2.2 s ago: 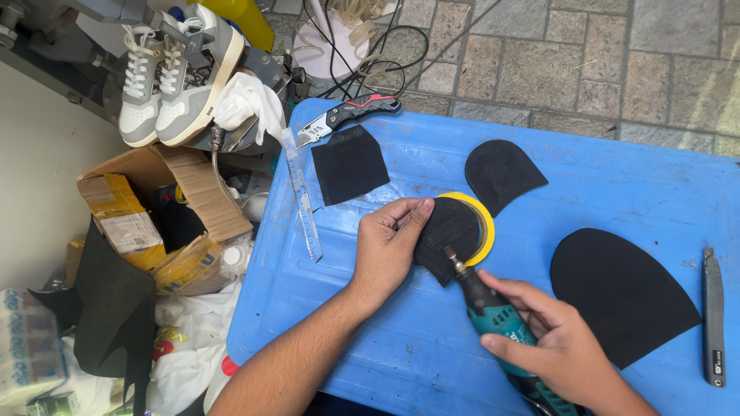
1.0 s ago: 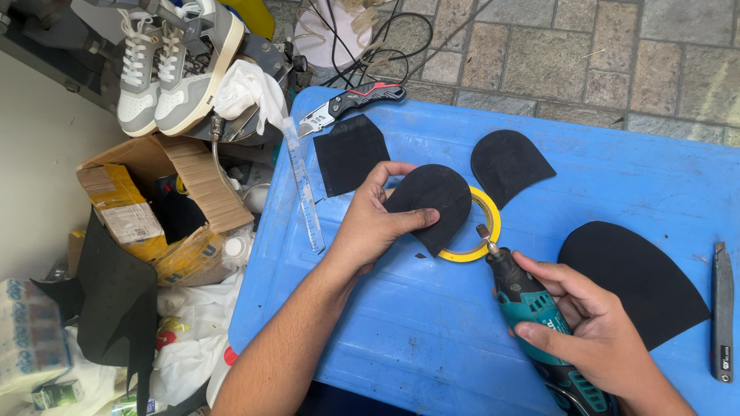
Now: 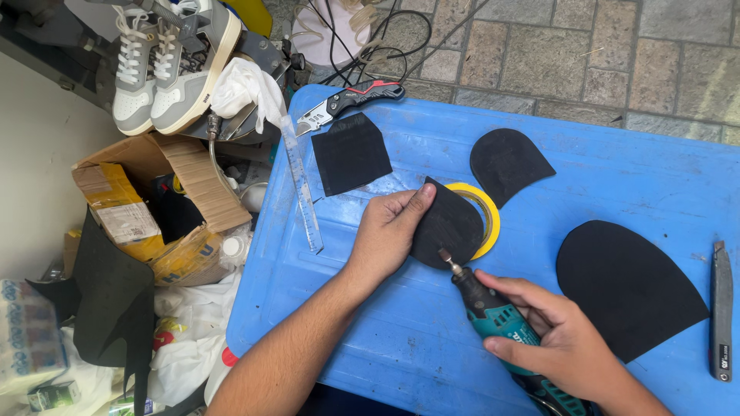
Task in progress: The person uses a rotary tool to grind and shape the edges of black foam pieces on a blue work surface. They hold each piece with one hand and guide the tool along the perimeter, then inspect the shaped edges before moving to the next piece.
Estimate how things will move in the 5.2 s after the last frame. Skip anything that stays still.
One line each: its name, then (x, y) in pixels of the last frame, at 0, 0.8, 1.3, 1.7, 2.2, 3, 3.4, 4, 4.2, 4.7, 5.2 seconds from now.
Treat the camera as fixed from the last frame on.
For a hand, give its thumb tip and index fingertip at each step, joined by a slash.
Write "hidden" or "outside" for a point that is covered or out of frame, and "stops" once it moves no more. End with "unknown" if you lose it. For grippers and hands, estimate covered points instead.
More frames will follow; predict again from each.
teal rotary tool: (511, 337) (510, 332) (518, 323) (512, 335) (605, 307) (612, 339) (579, 335) (560, 320) (550, 318) (551, 330) (551, 330)
small black foam heel piece: (447, 226) (447, 226) (450, 230) (457, 234) (455, 234) (468, 246) (446, 231) (367, 240) (391, 235) (443, 248) (466, 243)
left hand: (429, 191)/(446, 209) (430, 192)/(446, 209) (429, 196)/(446, 220) (426, 191)/(446, 225) (457, 202)/(456, 163) (494, 279)/(483, 219) (479, 253)/(439, 212) (329, 154)/(366, 211) (333, 171)/(378, 207) (405, 209)/(415, 204) (439, 207)/(439, 193)
right hand: (490, 347)/(481, 281) (488, 339)/(481, 276) (494, 332)/(489, 264) (489, 343)/(482, 280) (603, 287)/(584, 221) (581, 272)/(609, 225) (532, 293)/(544, 247) (531, 296)/(542, 255) (523, 293)/(539, 244) (458, 293)/(449, 259) (485, 271)/(470, 244)

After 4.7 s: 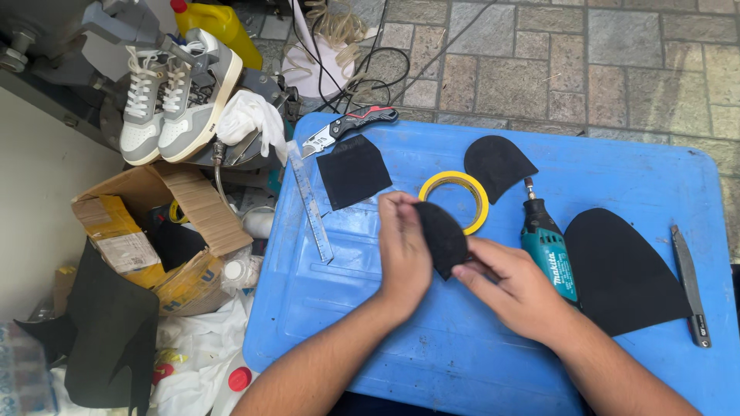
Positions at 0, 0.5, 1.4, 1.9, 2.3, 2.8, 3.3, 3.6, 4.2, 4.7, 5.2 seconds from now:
small black foam heel piece: (442, 237) (460, 234) (469, 247) (453, 239) (509, 209) (455, 291) (471, 262) (462, 258) (484, 234) (486, 233) (486, 251)
left hand: (409, 200)/(414, 201) (434, 203)/(431, 193) (465, 217)/(461, 198) (466, 284)/(433, 182) (482, 354)/(506, 232) (474, 268)/(411, 168) (506, 277)/(471, 184) (388, 182)/(385, 196) (522, 318)/(513, 206) (413, 190)/(414, 180) (481, 295)/(478, 211)
right hand: (458, 277)/(447, 248) (479, 257)/(462, 236) (507, 228)/(478, 219) (460, 289)/(450, 229) (538, 220)/(507, 176) (472, 275)/(425, 292) (487, 251)/(460, 295) (504, 227)/(437, 232) (544, 218)/(477, 206) (499, 233)/(475, 218) (521, 222)/(495, 215)

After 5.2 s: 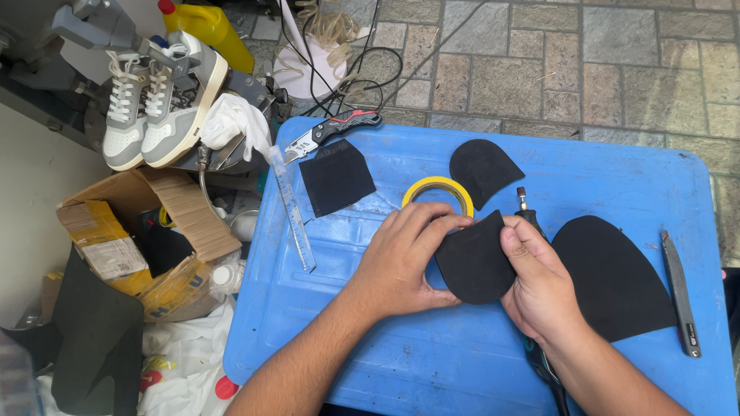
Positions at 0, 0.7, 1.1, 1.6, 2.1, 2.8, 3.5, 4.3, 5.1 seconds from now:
teal rotary tool: (530, 220) (530, 220) (530, 220) (530, 220) (530, 220) (530, 220) (530, 220) (530, 220) (552, 307)
small black foam heel piece: (475, 260) (477, 271) (447, 225) (443, 240) (443, 240) (443, 240) (443, 240) (443, 240) (451, 248)
left hand: (470, 305)/(467, 220) (464, 317)/(467, 235) (447, 268)/(435, 192) (418, 181)/(426, 178) (434, 190)/(435, 163) (337, 184)/(357, 156) (459, 334)/(449, 293) (385, 205)/(376, 205) (460, 284)/(455, 208)
right hand: (512, 229)/(486, 221) (521, 228)/(497, 218) (525, 245)/(529, 221) (410, 386)/(399, 327) (381, 301)/(401, 236) (280, 369)/(263, 320) (345, 230)/(311, 237) (399, 337)/(360, 315) (517, 304)/(557, 239)

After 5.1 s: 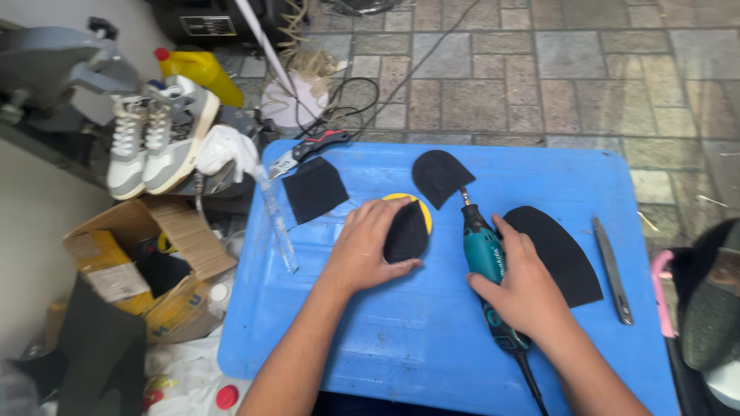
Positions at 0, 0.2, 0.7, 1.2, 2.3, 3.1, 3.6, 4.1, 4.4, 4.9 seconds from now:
teal rotary tool: (490, 272) (468, 272) (372, 293) (346, 298) (356, 304) stops
small black foam heel piece: (407, 233) (412, 227) (403, 222) (397, 225) (467, 239) (486, 230) (504, 195) stops
large black foam sole piece: (557, 254) (557, 254) (557, 254) (557, 254) (560, 179) (415, 174) (428, 207) (443, 231) (455, 231) (466, 213)
left hand: (419, 266)/(406, 198) (428, 259)/(406, 195) (378, 269)/(367, 263) (358, 268)/(310, 279) (449, 278)/(451, 232) (410, 207)/(405, 183) (402, 219)/(405, 206) (411, 237)/(396, 193) (418, 241)/(413, 207) (418, 234)/(416, 206)
right hand: (470, 279)/(498, 220) (457, 282)/(467, 221) (382, 328)/(373, 260) (418, 228)/(419, 190) (622, 184)/(639, 179) (482, 250)/(486, 214) (485, 246)/(504, 199) (496, 243)/(501, 232) (497, 242)/(507, 227) (523, 230)/(526, 213)

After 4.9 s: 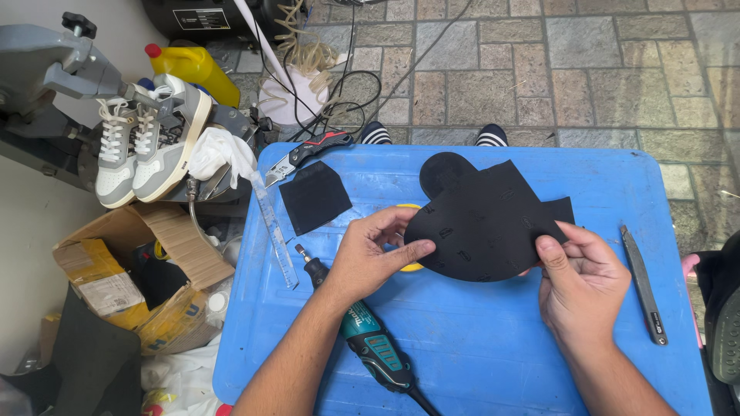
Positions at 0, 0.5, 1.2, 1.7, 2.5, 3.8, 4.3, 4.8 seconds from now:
teal rotary tool: (363, 327) (363, 327) (490, 356) (548, 252) (540, 268) (496, 309) (488, 324) (493, 308)
large black foam sole piece: (483, 224) (351, 205) (372, 227) (414, 232) (425, 241) (375, 283) stops
left hand: (430, 248)/(428, 217) (312, 220)/(307, 221) (322, 228)/(315, 229) (455, 298)/(455, 283) (452, 283)/(470, 237) (409, 256)/(415, 238) stops
right hand: (547, 243)/(551, 224) (409, 335)/(408, 303) (518, 392)/(447, 317) (562, 242)/(530, 208) (542, 249)/(529, 207) (482, 327)/(466, 259) (482, 339)/(456, 273) (483, 327)/(458, 261)

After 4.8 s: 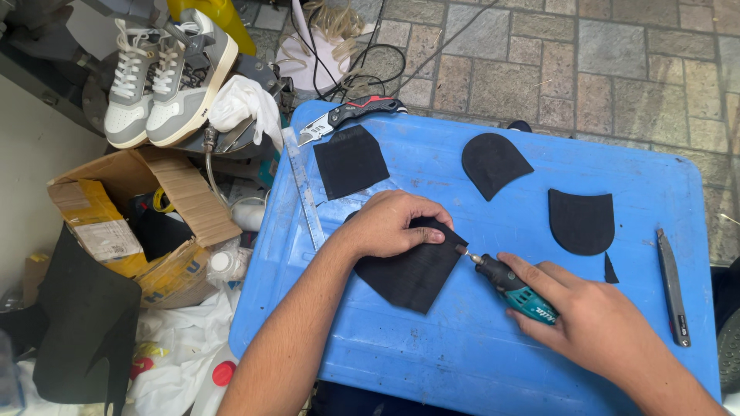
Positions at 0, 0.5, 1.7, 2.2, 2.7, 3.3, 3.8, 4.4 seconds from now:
teal rotary tool: (533, 303) (520, 309) (532, 301) (528, 303) (529, 306) (526, 303) (521, 312) (522, 317)
left hand: (442, 242)/(449, 225) (440, 244)/(447, 229) (442, 244)/(448, 229) (442, 243)/(449, 228) (442, 243)/(449, 228) (441, 242)/(448, 227) (441, 243)/(448, 228) (431, 231)/(433, 215)

